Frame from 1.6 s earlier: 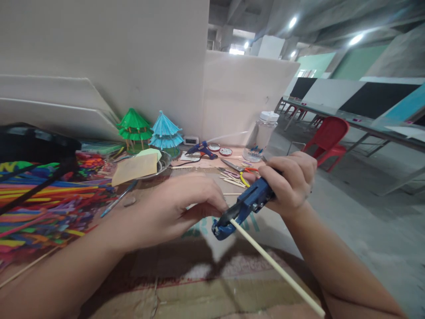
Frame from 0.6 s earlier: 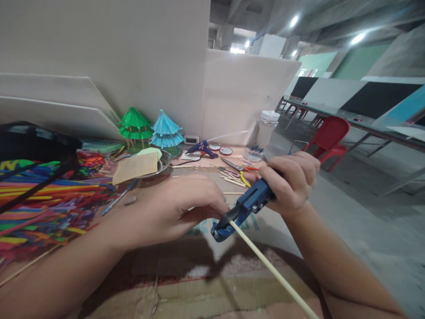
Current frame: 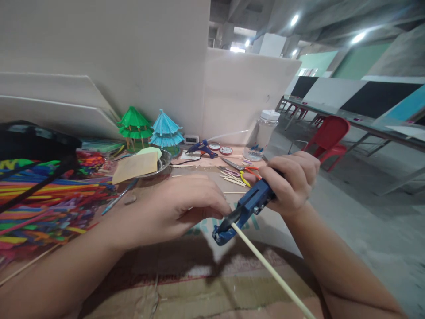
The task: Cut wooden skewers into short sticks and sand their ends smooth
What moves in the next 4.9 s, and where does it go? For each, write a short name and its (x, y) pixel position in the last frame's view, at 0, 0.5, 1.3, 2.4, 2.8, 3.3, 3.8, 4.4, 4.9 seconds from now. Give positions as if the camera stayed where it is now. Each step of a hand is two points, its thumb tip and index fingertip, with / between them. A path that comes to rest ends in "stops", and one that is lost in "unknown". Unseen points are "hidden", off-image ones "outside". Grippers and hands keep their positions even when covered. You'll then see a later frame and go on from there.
blue cutting pliers: (245, 209) (245, 209) (246, 211) (248, 212) (247, 208) (235, 184) (221, 189) (217, 182) (311, 134)
long wooden skewer: (274, 272) (271, 272) (271, 274) (275, 276) (289, 267) (254, 161) (230, 156) (222, 152) hidden
short wooden stick: hidden hidden hidden hidden hidden (216, 194) (193, 221) (187, 210) hidden
left hand: (218, 216)/(227, 225) (220, 217)/(228, 228) (223, 219)/(230, 228) (218, 219)/(226, 232) (219, 216)/(227, 224) (217, 201)/(230, 154) (213, 206)/(234, 170) (208, 191)/(224, 158) (214, 191)/(226, 192)
right hand: (248, 173)/(257, 172) (246, 174)/(253, 172) (246, 176)/(254, 173) (246, 177)/(257, 183) (244, 180)/(250, 178) (234, 187)/(233, 182) (216, 196)/(218, 197) (211, 192)/(219, 193) (276, 147)/(274, 153)

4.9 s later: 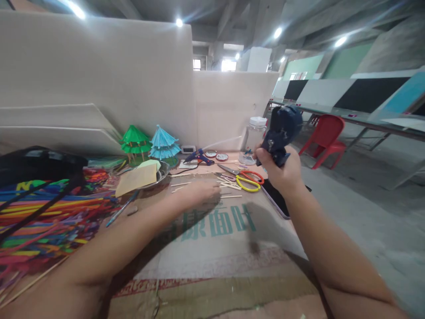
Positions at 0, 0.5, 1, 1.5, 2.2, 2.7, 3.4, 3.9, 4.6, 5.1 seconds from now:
blue cutting pliers: (279, 137) (201, 203) (196, 211) (200, 205) (235, 163) (240, 165) (235, 166) stops
yellow sandpaper sheet: (136, 180) (136, 180) (136, 180) (136, 180) (136, 180) (136, 180) (136, 180) (138, 176) stops
left hand: (211, 196)/(221, 196) (191, 174)/(191, 171) (189, 178)/(190, 172) (187, 180)/(186, 175) (213, 195)/(211, 187) (228, 204)/(235, 207) (178, 164)/(179, 166) (176, 165)/(178, 165) (145, 183)/(146, 165) (127, 187)/(142, 179)
right hand: (254, 151)/(255, 156) (208, 211)/(211, 197) (198, 221)/(207, 205) (202, 214)/(211, 199) (231, 157)/(229, 172) (229, 163)/(225, 179) (239, 168)/(242, 164) (249, 182)/(243, 168) (234, 181)/(231, 180) (226, 175)/(226, 175)

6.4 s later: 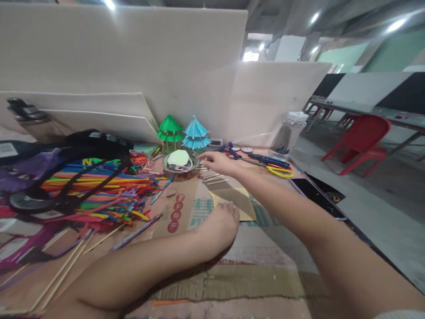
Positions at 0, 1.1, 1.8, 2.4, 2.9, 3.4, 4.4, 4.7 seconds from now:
yellow sandpaper sheet: (237, 204) (234, 208) (235, 209) (235, 210) (233, 215) (247, 209) (250, 226) (247, 225)
light green paper polygon: (179, 158) (184, 158) (161, 137) (155, 139) hidden hidden (184, 162) (184, 162)
left hand: (232, 222)/(234, 214) (182, 155)/(178, 148) (159, 135)/(156, 128) (154, 137)/(152, 128) unknown
right hand: (204, 164)/(199, 161) (243, 211)/(240, 215) (244, 214)/(239, 216) (244, 214)/(240, 215) (243, 234)/(235, 214) (267, 214)/(253, 198) (270, 226)/(254, 215) (261, 247)/(248, 216)

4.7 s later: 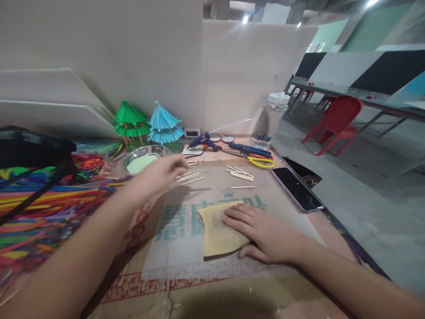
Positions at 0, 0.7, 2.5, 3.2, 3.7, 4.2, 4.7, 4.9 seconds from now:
bunch of short wooden sticks: (240, 174) (232, 172) (266, 172) (272, 181) stops
bunch of short wooden sticks: (190, 176) (190, 176) (190, 176) (193, 176) (191, 167) (189, 169) (202, 167) (206, 169)
left hand: (181, 171)/(183, 171) (147, 156)/(142, 155) (148, 151)/(146, 150) (190, 172)/(190, 159) (192, 169)/(193, 161) (190, 175)/(187, 169) (205, 164)/(208, 172) (209, 170)/(212, 167)
right hand: (237, 255)/(223, 220) (231, 181)/(234, 172) (271, 177)/(269, 170) (226, 187)/(226, 192) (224, 191)/(222, 195) (224, 191)/(222, 195) (222, 178)/(215, 171) (209, 171)/(201, 164)

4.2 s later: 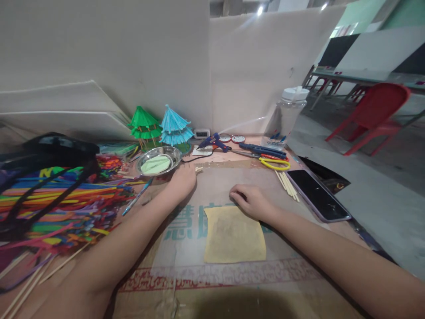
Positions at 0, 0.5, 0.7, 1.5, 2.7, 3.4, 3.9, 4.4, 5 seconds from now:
bunch of short wooden sticks: (198, 170) (210, 168) (214, 171) (220, 177) (218, 177) (218, 177) (217, 175) (218, 174) (220, 185)
left hand: (199, 176)/(197, 170) (212, 166)/(215, 174) (217, 171)/(220, 169) (223, 183)/(229, 184) (221, 180)/(219, 184) (218, 181)/(216, 186) (219, 179)/(215, 185) (215, 171)/(215, 180) (218, 172)/(214, 181)
right hand: (232, 194)/(231, 198) (230, 180)/(223, 173) (217, 173)/(209, 166) (212, 181)/(210, 182) (215, 185)/(215, 189) (213, 183)/(215, 191) (213, 184)/(213, 189) (216, 179)/(214, 190) (225, 180)/(226, 168)

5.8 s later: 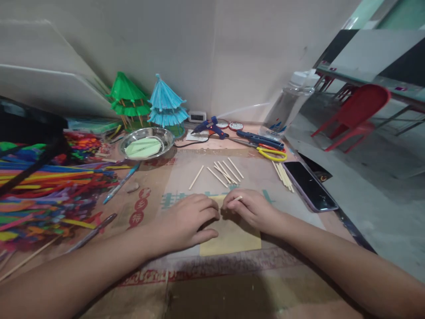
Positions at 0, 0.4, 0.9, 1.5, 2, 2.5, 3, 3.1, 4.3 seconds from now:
yellow sandpaper sheet: (230, 229) (226, 226) (225, 225) (225, 213) (224, 222) stops
short wooden stick: (236, 200) (238, 207) (237, 217) (235, 215) (230, 197) stops
left hand: (216, 235)/(217, 222) (211, 238)/(209, 229) (210, 239)/(208, 230) (212, 238)/(210, 229) (219, 224)/(214, 216) (214, 211)/(213, 213) (216, 213)/(215, 212) (215, 212)/(213, 214) (214, 210)/(214, 211)
right hand: (225, 201)/(225, 211) (226, 207)/(226, 217) (224, 212)/(227, 223) (225, 211)/(227, 220) (232, 188)/(231, 198) (229, 193)/(224, 200) (232, 193)/(228, 199) stops

